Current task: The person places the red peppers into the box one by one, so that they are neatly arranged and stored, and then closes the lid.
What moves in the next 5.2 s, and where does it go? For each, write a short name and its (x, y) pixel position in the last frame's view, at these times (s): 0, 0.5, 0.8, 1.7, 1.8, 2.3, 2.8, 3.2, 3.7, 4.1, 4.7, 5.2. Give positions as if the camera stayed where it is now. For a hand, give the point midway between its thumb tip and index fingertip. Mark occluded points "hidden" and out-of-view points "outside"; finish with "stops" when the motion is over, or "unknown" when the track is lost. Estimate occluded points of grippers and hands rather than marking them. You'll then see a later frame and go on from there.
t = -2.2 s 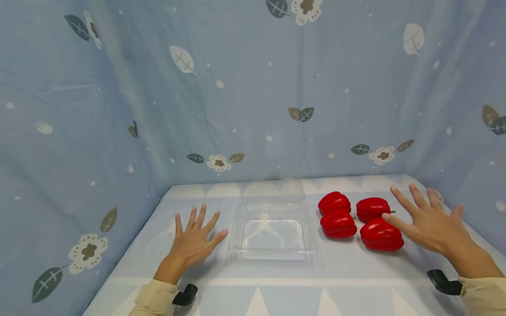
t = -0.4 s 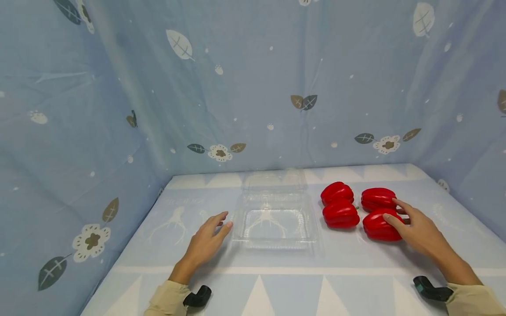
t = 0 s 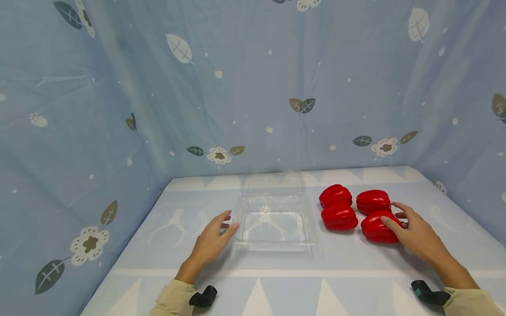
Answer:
red bell pepper: (382, 227) (382, 227) (381, 227) (378, 220) (378, 217) (375, 205) (364, 196) (349, 193) (332, 188) (324, 189) (315, 191) (306, 190)
right hand: (387, 212) (387, 218) (386, 220) (383, 214) (383, 212) (381, 199) (369, 190) (353, 185) (336, 183) (328, 183) (318, 183) (309, 182)

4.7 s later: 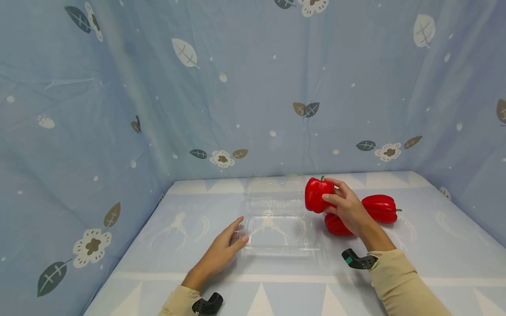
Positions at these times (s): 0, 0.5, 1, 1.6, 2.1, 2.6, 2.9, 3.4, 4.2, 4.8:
red bell pepper: (319, 195) (310, 194) (301, 199) (294, 198) (290, 199) (286, 197) (281, 198) (277, 201) (274, 203) (270, 208)
right hand: (321, 187) (313, 186) (302, 191) (296, 192) (292, 192) (288, 191) (283, 191) (278, 194) (273, 197) (266, 203)

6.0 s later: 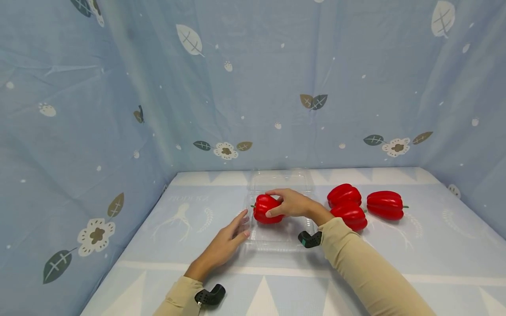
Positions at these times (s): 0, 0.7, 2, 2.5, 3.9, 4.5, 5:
right hand: (263, 205) (265, 208) (271, 208) (282, 200) (338, 199) (360, 196) (362, 203)

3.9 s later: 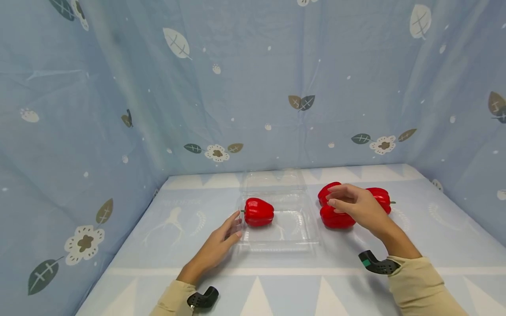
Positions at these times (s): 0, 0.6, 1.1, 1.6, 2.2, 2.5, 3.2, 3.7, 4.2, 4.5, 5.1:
red bell pepper: (338, 217) (338, 217) (338, 217) (338, 217) (337, 216) (337, 215) (339, 210) (335, 206) (332, 205) (328, 203) (322, 198)
right hand: (328, 197) (349, 193) (351, 200) (348, 205) (342, 208) (340, 208) (345, 199) (342, 198) (335, 193) (331, 192) (324, 185)

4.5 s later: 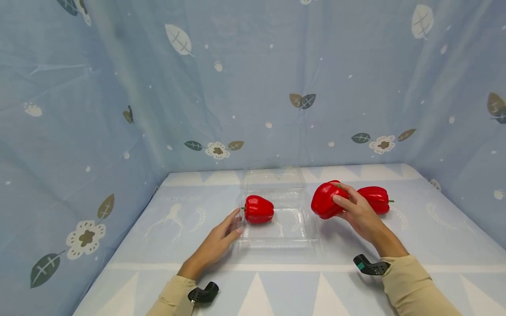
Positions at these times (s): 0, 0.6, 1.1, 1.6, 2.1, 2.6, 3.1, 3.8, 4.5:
red bell pepper: (328, 201) (322, 196) (318, 194) (313, 192) (307, 192) (305, 189) (304, 189) stops
right hand: (331, 190) (323, 183) (322, 180) (316, 183) (310, 182) (306, 181) (304, 180) (303, 182) (298, 187)

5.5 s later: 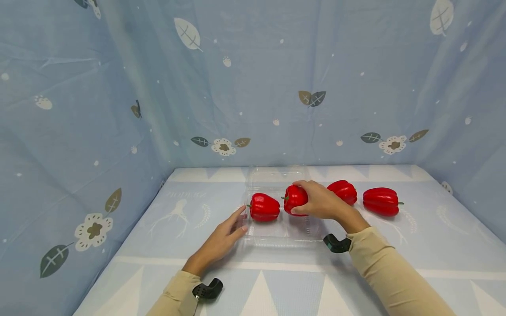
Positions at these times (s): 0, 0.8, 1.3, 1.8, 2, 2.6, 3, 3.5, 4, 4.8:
right hand: (291, 199) (288, 205) (286, 204) (286, 204) (288, 202) (296, 195) (321, 189) (360, 179) (385, 178) (400, 188)

